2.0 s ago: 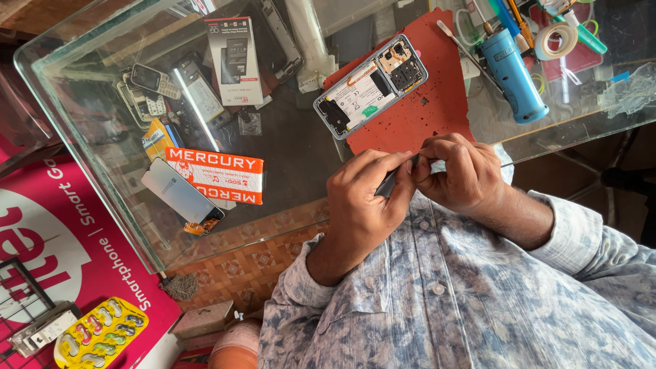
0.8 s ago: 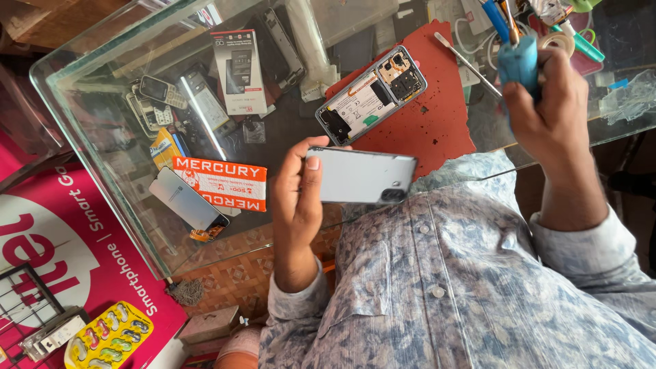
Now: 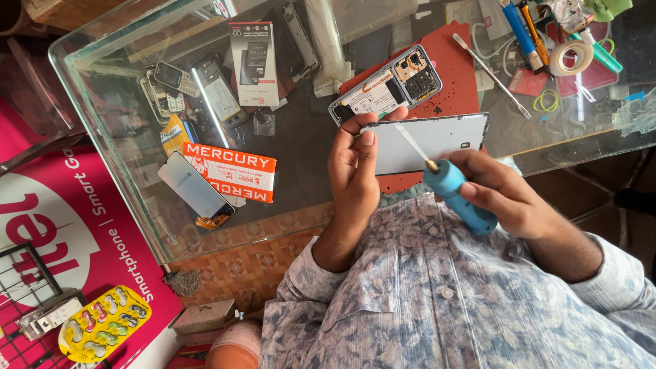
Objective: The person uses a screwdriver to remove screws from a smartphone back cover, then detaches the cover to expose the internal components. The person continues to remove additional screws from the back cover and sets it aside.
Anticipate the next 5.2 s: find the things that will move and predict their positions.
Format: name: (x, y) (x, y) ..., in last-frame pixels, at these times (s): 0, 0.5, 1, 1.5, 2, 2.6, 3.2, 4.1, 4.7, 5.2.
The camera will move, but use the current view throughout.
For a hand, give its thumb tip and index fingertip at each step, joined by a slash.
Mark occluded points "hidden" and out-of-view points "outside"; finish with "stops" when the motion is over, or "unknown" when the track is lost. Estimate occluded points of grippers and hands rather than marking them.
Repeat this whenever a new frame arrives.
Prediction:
pale blue smartphone back cover: (426, 145) (428, 137) (419, 139) (421, 142) (420, 142) (419, 140) (417, 142) stops
blue electric screwdriver: (455, 193) (423, 187) (419, 188) (417, 191) (417, 190) (417, 190) (418, 190) (418, 190) (420, 191) (422, 185)
left hand: (370, 133)/(379, 117) (379, 142)/(395, 113) (382, 145)/(393, 117) (382, 143)/(392, 117) (380, 147)/(387, 123) (374, 149)/(380, 125) (379, 150)/(381, 127) (380, 150)/(380, 124) (379, 151)/(378, 129) (377, 144)/(372, 110)
right hand: (463, 191)/(443, 166) (430, 197)/(437, 155) (426, 195)/(437, 154) (424, 196)/(439, 159) (423, 196)/(438, 157) (418, 200)/(433, 159) (419, 197)/(435, 159) (417, 200)/(431, 160) (415, 200)/(431, 161) (417, 193)/(436, 154)

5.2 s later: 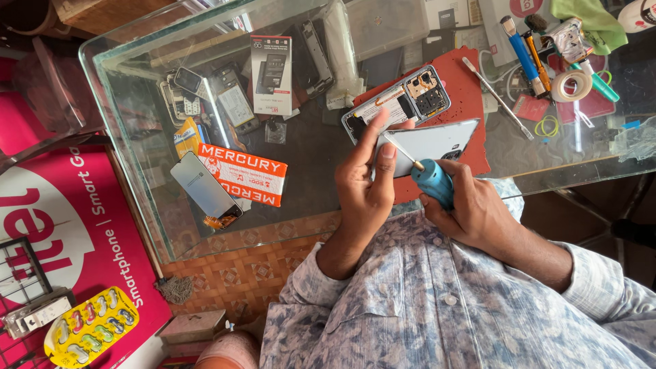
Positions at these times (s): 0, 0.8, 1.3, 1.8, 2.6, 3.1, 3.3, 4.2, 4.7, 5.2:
pale blue smartphone back cover: (425, 148) (437, 128) (446, 127) (449, 127) (450, 128) (451, 131) (449, 129) (450, 131) (453, 122) (444, 117)
left hand: (390, 149)/(387, 117) (389, 148)/(390, 122) (385, 150)/(390, 127) (389, 154)/(392, 131) (391, 157)/(393, 132) (389, 159)/(393, 134) (390, 157)/(393, 133) (392, 158)/(394, 135) (394, 158)/(394, 128) (396, 156)/(395, 129)

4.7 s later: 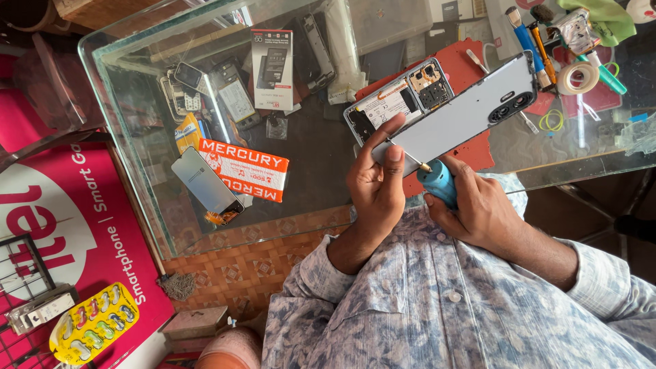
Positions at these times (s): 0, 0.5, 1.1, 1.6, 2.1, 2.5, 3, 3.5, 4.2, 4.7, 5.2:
pale blue smartphone back cover: (457, 116) (447, 111) (447, 114) (454, 118) (449, 116) (448, 118) (441, 118) stops
left hand: (396, 153)/(397, 122) (399, 151)/(398, 124) (395, 152)/(397, 128) (401, 155)/(400, 130) (394, 155)/(395, 132) (393, 153)/(394, 134) (391, 154)/(392, 135) (400, 143)/(401, 125) stops

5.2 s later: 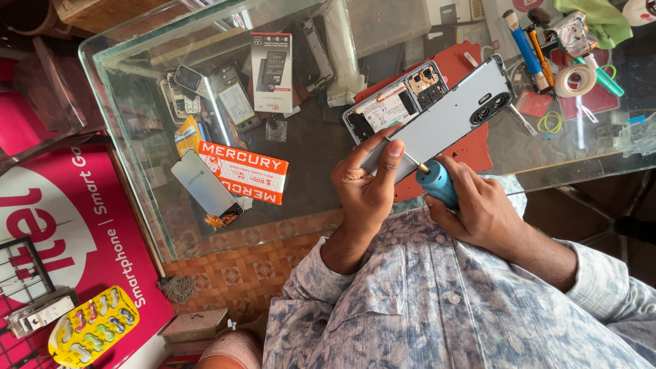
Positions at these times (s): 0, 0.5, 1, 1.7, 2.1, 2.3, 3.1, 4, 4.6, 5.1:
pale blue smartphone back cover: (441, 121) (436, 121) (431, 120) (432, 125) (433, 124) (433, 125) (433, 124) (435, 128) (433, 127) (419, 133)
right hand: (429, 200)/(443, 156) (430, 198)/(444, 153) (435, 199)/(443, 154) (434, 195)/(444, 148) (433, 198)/(444, 151) (434, 198)/(444, 151) (436, 195)/(447, 149) (437, 196)/(448, 146) (437, 196)/(448, 149) (437, 192)/(443, 142)

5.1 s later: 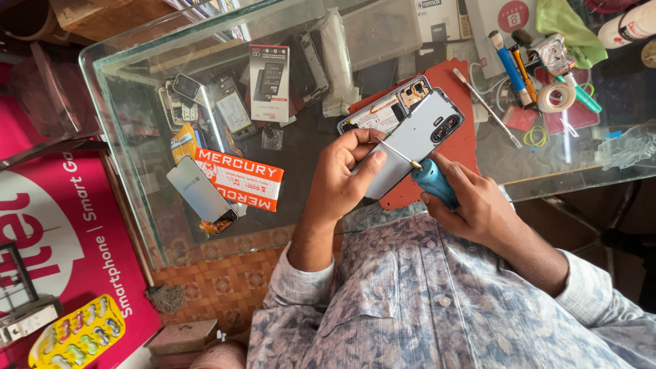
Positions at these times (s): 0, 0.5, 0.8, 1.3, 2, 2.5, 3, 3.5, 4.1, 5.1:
blue electric screwdriver: (435, 182) (437, 181) (437, 181) (437, 182) (441, 179) (442, 180) (445, 181) stops
left hand: (384, 153)/(387, 136) (388, 143)/(390, 131) (390, 143)/(392, 134) (391, 143)/(392, 133) (392, 143)/(393, 139) (389, 146)/(391, 139) (396, 148)/(383, 165) (396, 151)/(390, 166) (400, 149)/(380, 175) (399, 147)/(387, 171)
right hand: (428, 199)/(435, 152) (430, 196)/(436, 150) (429, 196)/(438, 153) (430, 196)/(438, 152) (431, 194)/(441, 149) (431, 194)/(440, 150) (438, 193)/(440, 144) (438, 194)/(441, 145) (440, 193)/(444, 144) (440, 191)/(447, 141)

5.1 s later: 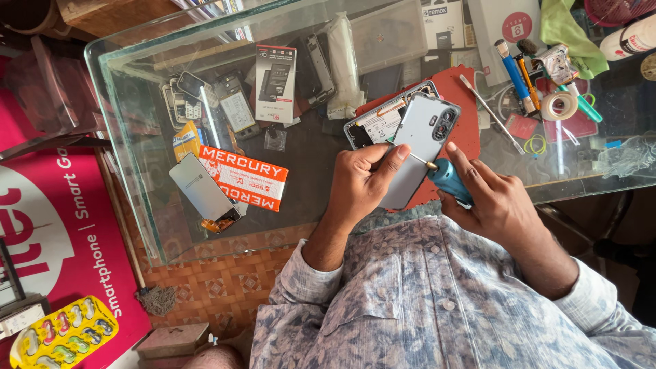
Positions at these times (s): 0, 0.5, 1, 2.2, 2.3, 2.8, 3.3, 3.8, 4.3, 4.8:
left hand: (405, 149)/(392, 173) (405, 150)/(396, 169) (407, 150)/(394, 172) (403, 156)/(401, 150) (401, 156)/(400, 146) (403, 157)/(403, 148) (405, 158)/(403, 145) (404, 157)/(403, 143) stops

